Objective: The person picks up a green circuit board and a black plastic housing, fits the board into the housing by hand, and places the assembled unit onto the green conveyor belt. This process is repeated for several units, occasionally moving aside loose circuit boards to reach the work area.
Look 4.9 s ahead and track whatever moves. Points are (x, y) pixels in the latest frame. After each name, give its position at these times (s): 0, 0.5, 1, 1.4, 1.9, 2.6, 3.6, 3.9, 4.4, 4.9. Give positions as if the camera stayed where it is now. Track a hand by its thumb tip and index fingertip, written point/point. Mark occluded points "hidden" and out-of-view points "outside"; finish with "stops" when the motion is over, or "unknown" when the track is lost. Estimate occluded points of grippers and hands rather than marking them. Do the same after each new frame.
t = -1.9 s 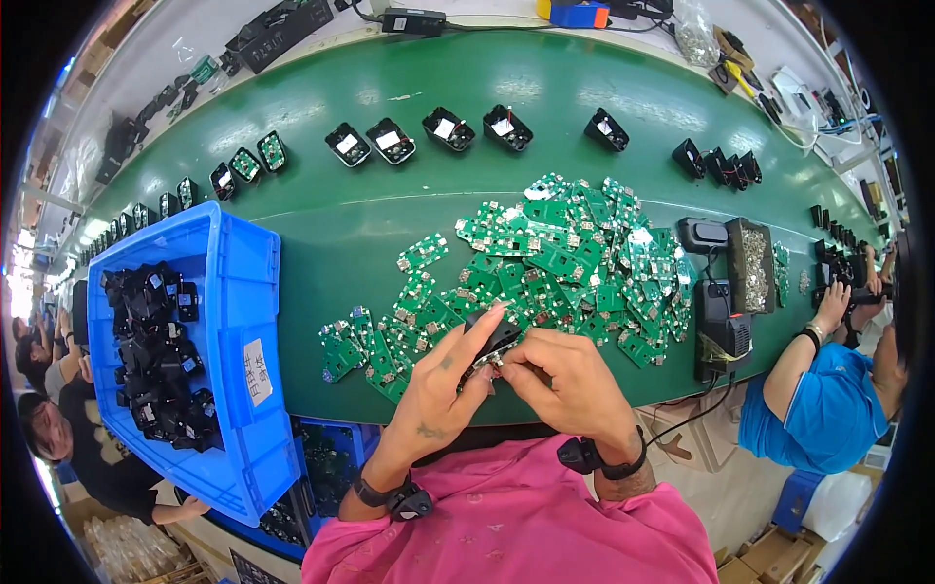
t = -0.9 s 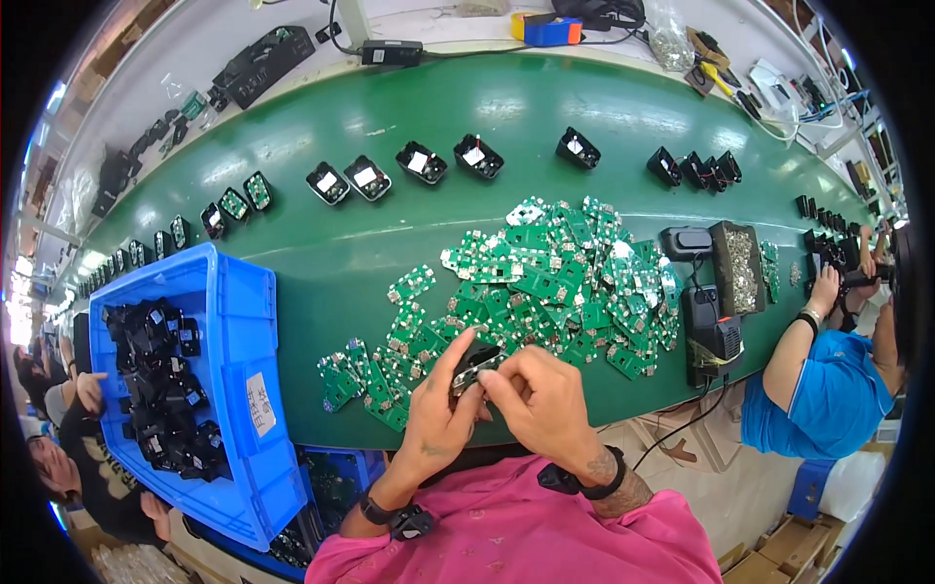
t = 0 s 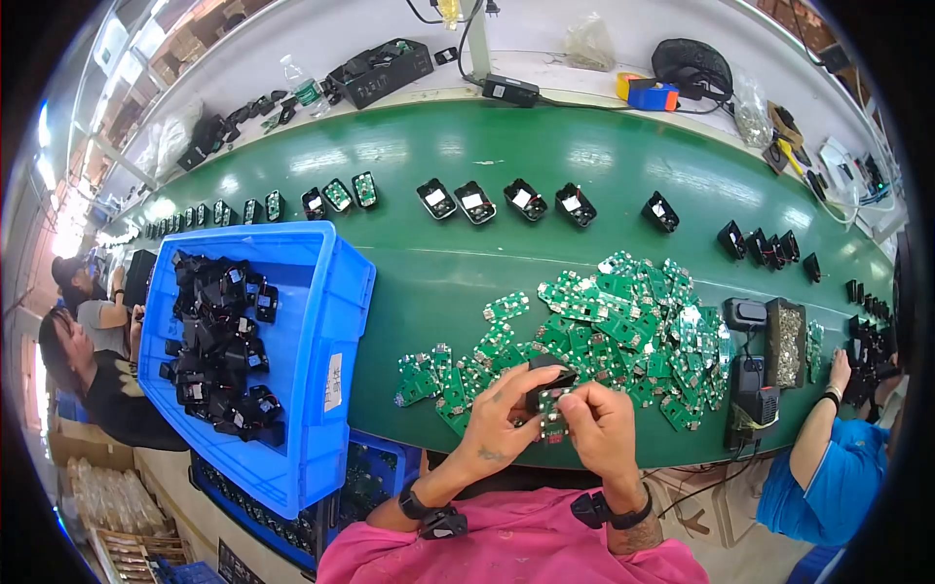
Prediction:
black plastic housing: (548, 380) (552, 365) (551, 364) (556, 365) (552, 364) (554, 366) (466, 375) (412, 266) (378, 191) (373, 184)
green circuit board: (554, 413) (546, 383) (555, 367) (557, 364) (554, 362) (556, 366) (465, 383) (412, 264) (379, 185) (374, 180)
black plastic housing: (475, 203) (475, 203) (475, 203) (475, 203) (475, 203) (475, 203) (475, 203) (475, 203) (475, 203) (449, 196)
left hand: (545, 415)/(553, 368) (520, 393)/(528, 350) (524, 387)/(523, 346) (530, 376)/(530, 341) (530, 369)/(534, 341) (528, 372)/(533, 337) (456, 318)/(461, 287) (386, 217)/(375, 198) (361, 198)/(354, 182) (445, 227)/(417, 175)
right hand: (563, 397)/(567, 412) (548, 403)/(551, 414) (545, 388)/(559, 411) (551, 386)/(558, 352) (547, 390)/(553, 341) (553, 377)/(556, 334) (548, 424)/(563, 395) (566, 430)/(568, 421) (561, 434)/(562, 427) (561, 433)/(562, 427)

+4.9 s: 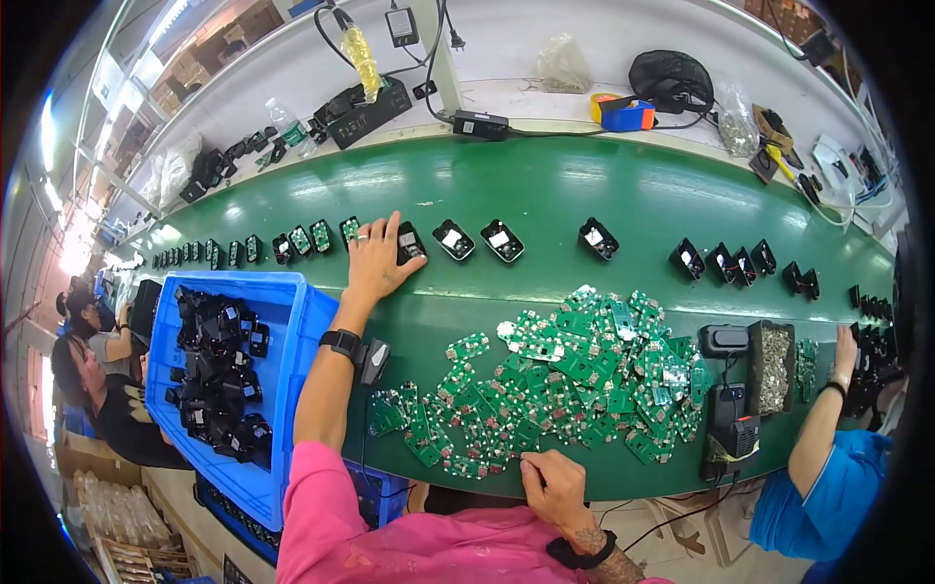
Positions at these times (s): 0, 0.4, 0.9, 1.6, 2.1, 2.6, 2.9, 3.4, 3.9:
black plastic housing: (503, 241) (503, 241) (503, 241) (503, 241) (503, 241) (503, 241) (486, 245) (526, 250) (557, 255)
black plastic housing: (598, 239) (598, 239) (598, 239) (598, 239) (598, 239) (598, 239) (598, 239) (598, 239) (623, 250)
left hand: (421, 264)/(392, 215) (421, 245)/(390, 206) (423, 254)/(404, 217) (422, 261)/(402, 210) (428, 267)/(399, 219) (494, 266)/(449, 198) (508, 259)/(476, 220) (593, 262)/(553, 206) (617, 275)/(599, 218)

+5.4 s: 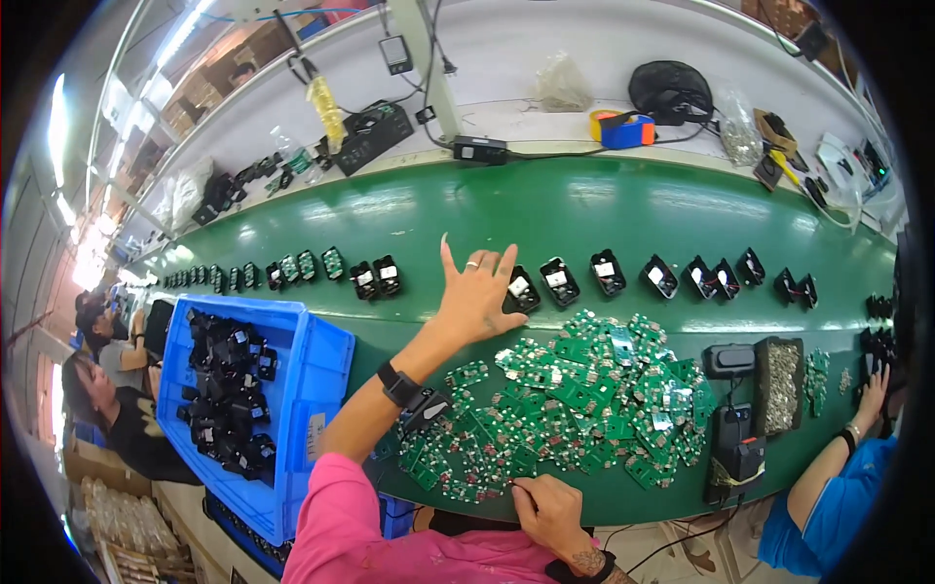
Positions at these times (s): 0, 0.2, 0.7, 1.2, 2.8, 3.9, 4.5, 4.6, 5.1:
black plastic housing: (387, 276) (396, 281) (420, 295) (377, 429) (430, 430) (447, 443) (451, 449) (453, 449) (460, 444)
black plastic housing: (522, 289) (493, 289) stops
green circuit board: hidden hidden hidden hidden (462, 443) (476, 456) (483, 470) (487, 470) (481, 461)
left hand: (509, 315)/(502, 250) (410, 298)/(405, 232) (433, 315)/(422, 266) (368, 441)/(400, 393) (469, 463)/(448, 400) (465, 467)/(461, 417) (468, 478)/(480, 432) (471, 478)/(482, 432) (466, 473)/(465, 418)
right hand: (517, 490)/(518, 486) (520, 490)/(520, 487) (521, 488)/(521, 484) (488, 380)/(475, 354) (479, 436)/(486, 418) (488, 468)/(489, 469) (494, 483)/(499, 483) (497, 484)/(500, 484) (492, 476)/(495, 479)

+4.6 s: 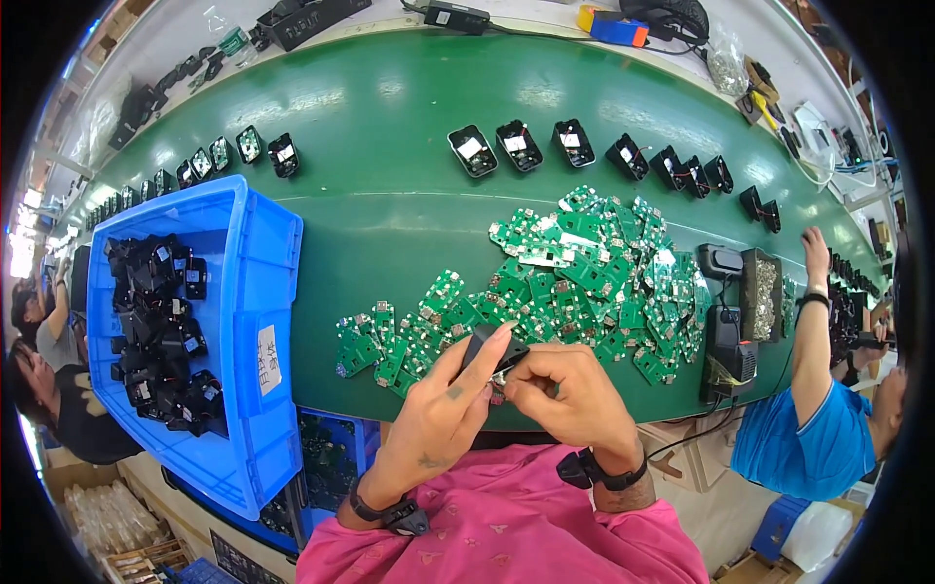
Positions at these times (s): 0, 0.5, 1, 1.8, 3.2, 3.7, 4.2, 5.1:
black plastic housing: (494, 352) (495, 345) (505, 354) (485, 349) (463, 363) (439, 347) (440, 348) (346, 143)
green circuit board: (501, 375) (493, 362) (503, 369) (494, 361) (466, 373) (439, 345) (439, 348) (348, 141)
left hand: (480, 387)/(500, 326) (472, 382)/(466, 310) (481, 383)/(493, 316) (462, 381)/(453, 325) (448, 383)/(448, 331) (438, 356)/(437, 326) (446, 361)/(443, 324) (341, 143)/(340, 124)
right hand: (513, 391)/(515, 391) (509, 383)/(512, 385) (515, 385)/(517, 385) (496, 366)/(507, 363) (478, 374)/(487, 384) (461, 355)/(465, 316) (465, 350)/(459, 313) (511, 350)/(513, 328)

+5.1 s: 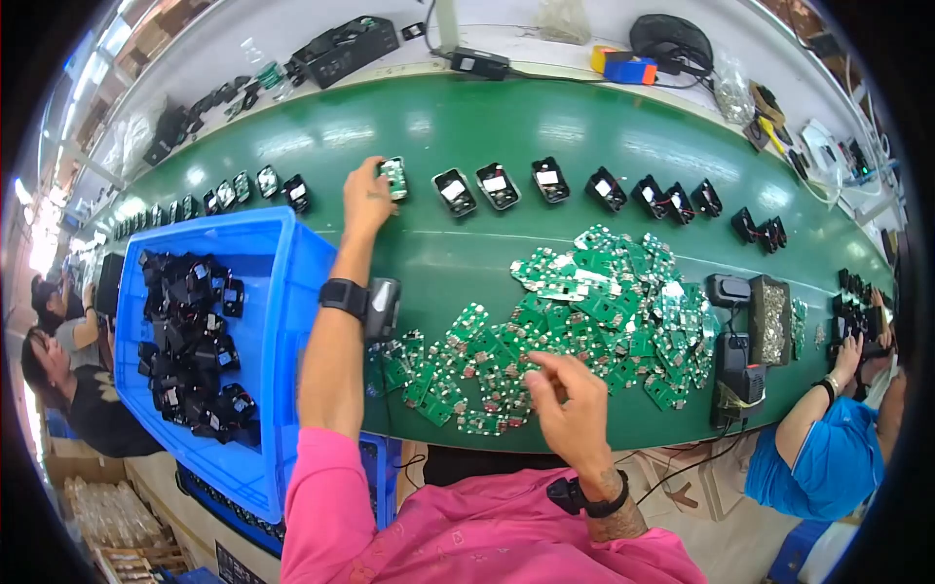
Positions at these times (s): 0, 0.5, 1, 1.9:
black plastic housing: (454, 193) (459, 194) (457, 328) (515, 372)
green circuit board: hidden hidden (580, 282) (520, 368)
left hand: (384, 179)/(384, 161) (468, 220)/(447, 166) (431, 331)/(478, 302) (517, 372)/(518, 347)
right hand: (537, 376)/(539, 356) (561, 305)/(565, 266) (580, 291)/(594, 279) (541, 356)/(545, 392)

